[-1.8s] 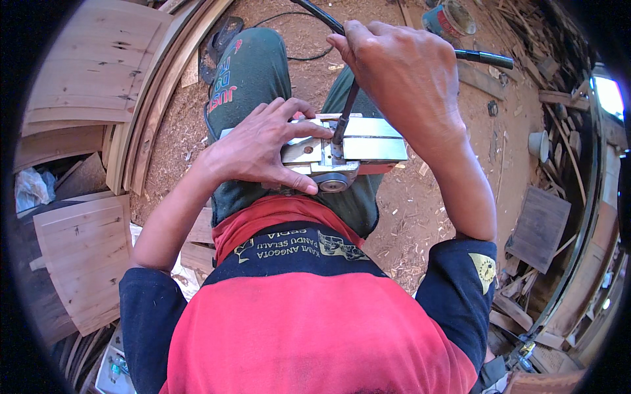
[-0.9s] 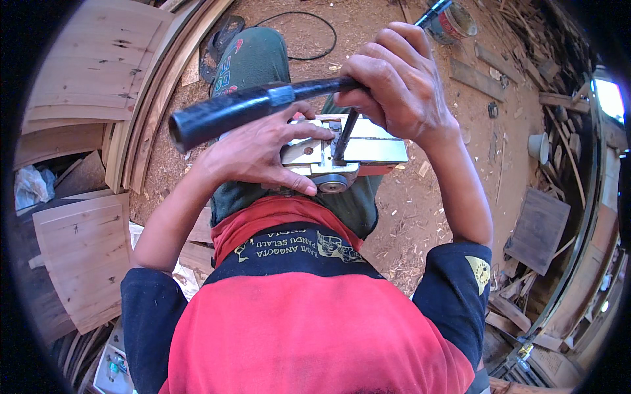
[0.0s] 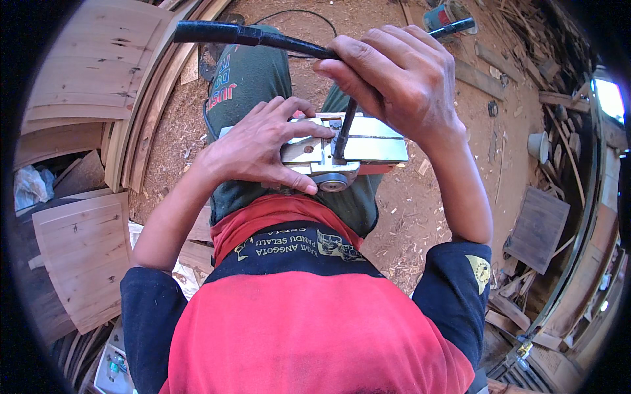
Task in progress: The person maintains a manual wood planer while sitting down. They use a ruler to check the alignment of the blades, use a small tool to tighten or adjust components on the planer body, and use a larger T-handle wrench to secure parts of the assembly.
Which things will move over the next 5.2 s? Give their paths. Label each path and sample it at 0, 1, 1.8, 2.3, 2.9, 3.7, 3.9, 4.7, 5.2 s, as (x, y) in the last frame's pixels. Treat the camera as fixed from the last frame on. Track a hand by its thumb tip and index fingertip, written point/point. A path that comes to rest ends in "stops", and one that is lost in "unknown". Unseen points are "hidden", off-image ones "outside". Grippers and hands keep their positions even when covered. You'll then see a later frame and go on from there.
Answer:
black three-way socket wrench: (363, 63) (369, 53) (359, 51) (355, 37) (384, 15) (357, 61) (354, 49) (357, 42) (355, 50)
left hand: (307, 194)/(323, 135) (303, 193)/(310, 121) (309, 191)/(311, 122) (308, 192)/(311, 121) (307, 192)/(310, 120) (310, 195)/(307, 113) stops
right hand: (322, 69)/(337, 46) (341, 55)/(345, 34) (333, 51)/(338, 34) (324, 34)/(342, 31) (336, 6)/(366, 7) (322, 70)/(333, 53) (315, 57)/(327, 42) (323, 49)/(341, 35) (324, 56)/(337, 44)

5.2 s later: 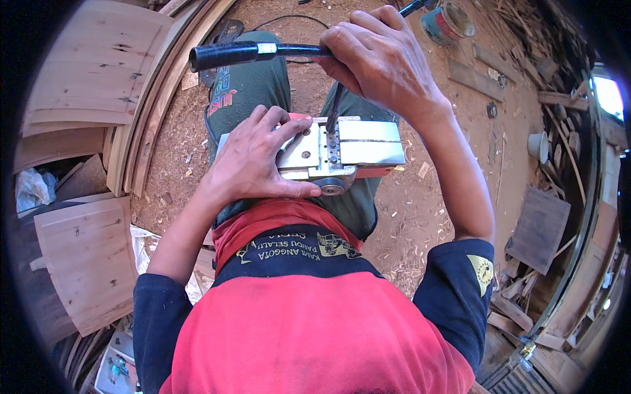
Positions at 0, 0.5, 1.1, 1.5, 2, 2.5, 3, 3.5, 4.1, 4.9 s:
black three-way socket wrench: (350, 55) (349, 60) (346, 42) (350, 39) (354, 65) (344, 74) (341, 79) (347, 79) (357, 51) (335, 56)
right hand: (320, 62)/(332, 50) (318, 64)/(324, 49) (304, 48)/(321, 36) (310, 42)/(340, 38) (322, 72)/(317, 48) (313, 91)/(315, 60) (306, 100)/(313, 73) (303, 87)/(313, 67) (328, 55)/(330, 35) (304, 62)/(313, 45)

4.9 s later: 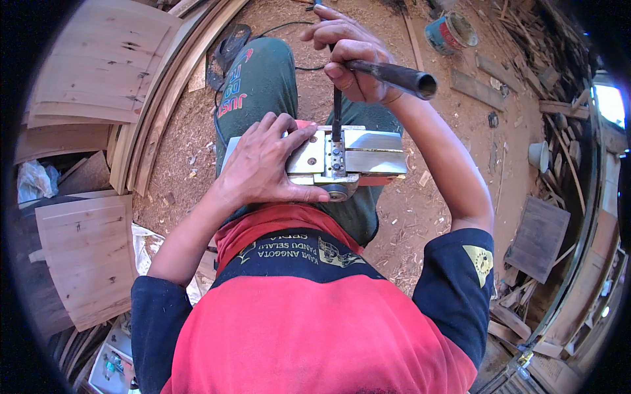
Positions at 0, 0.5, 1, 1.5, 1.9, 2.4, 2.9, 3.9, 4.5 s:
black three-way socket wrench: (341, 65) (338, 66) (344, 68) (341, 63) (355, 78) (339, 81) (349, 76) (359, 91) (354, 97)
right hand: (311, 70)/(320, 54) (315, 67)/(330, 66) (319, 72)/(318, 57) (325, 60)/(327, 63) (333, 87)/(339, 74) (316, 93)/(306, 75) (327, 80)/(320, 63) (330, 102)/(324, 82) (327, 108)/(329, 99)

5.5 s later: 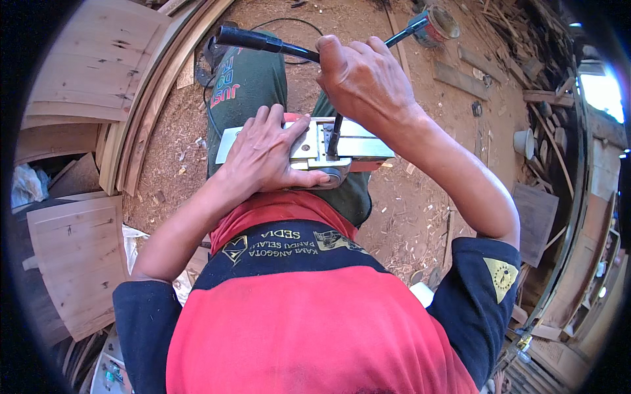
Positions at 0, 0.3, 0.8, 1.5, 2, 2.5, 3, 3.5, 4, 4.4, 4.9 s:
right hand: (321, 69)/(327, 60) (317, 69)/(312, 51) (317, 74)/(312, 56) (330, 55)/(325, 50) (323, 64)/(330, 48) (318, 63)/(327, 51) (323, 72)/(328, 52) (324, 88)/(326, 68) (327, 82)/(328, 63) (320, 85)/(309, 63) (320, 70)/(321, 56)

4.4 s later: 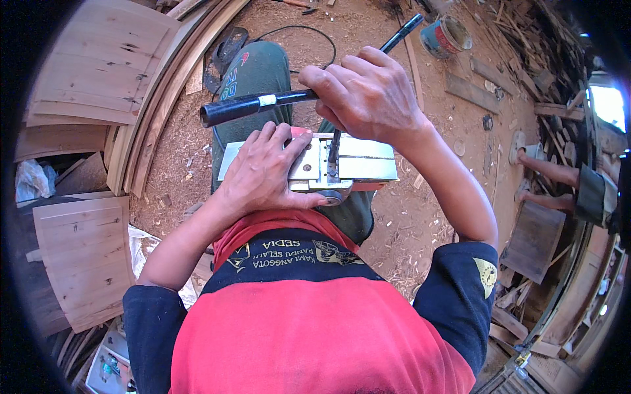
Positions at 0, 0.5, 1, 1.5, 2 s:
black three-way socket wrench: (345, 93) (350, 82) (348, 78) (344, 106) (349, 108)
right hand: (322, 101)/(309, 79) (322, 85)/(323, 71) (320, 80)/(318, 65) (317, 117)/(313, 96) (319, 125)/(326, 113)

